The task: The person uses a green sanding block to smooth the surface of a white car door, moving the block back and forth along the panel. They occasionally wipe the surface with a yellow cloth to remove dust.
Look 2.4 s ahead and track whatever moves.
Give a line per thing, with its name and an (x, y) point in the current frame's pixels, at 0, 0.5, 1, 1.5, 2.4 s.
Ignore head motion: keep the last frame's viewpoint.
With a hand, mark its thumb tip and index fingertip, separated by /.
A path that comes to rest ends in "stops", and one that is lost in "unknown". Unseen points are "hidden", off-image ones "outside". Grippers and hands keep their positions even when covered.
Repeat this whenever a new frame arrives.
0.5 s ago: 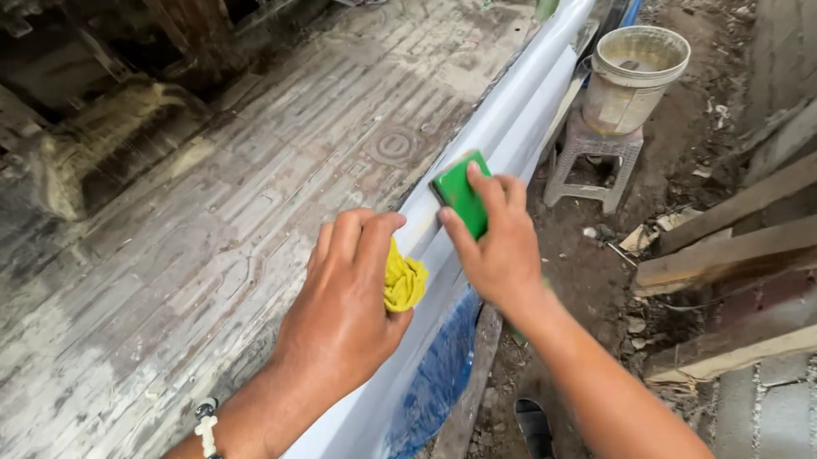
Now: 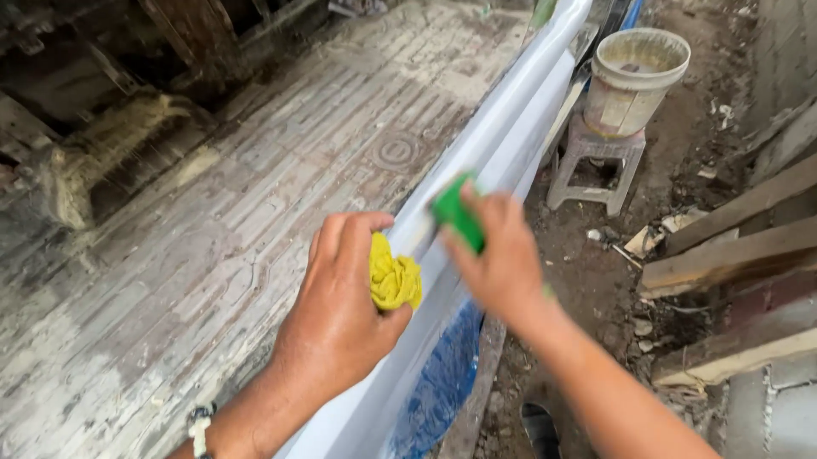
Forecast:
green sanding block: (465, 222) (447, 243) (440, 263) (443, 237) (539, 334)
yellow cloth: (393, 277) (391, 270) (397, 267) (397, 268) (445, 308)
left hand: (403, 302)/(386, 220) (406, 294)/(385, 218) (405, 285)/(388, 212) (408, 293)/(394, 215) (425, 316)/(439, 226)
right hand: (445, 239)/(467, 187) (436, 248)/(457, 197) (429, 263)/(445, 206) (435, 257)/(449, 195) (507, 287)/(509, 252)

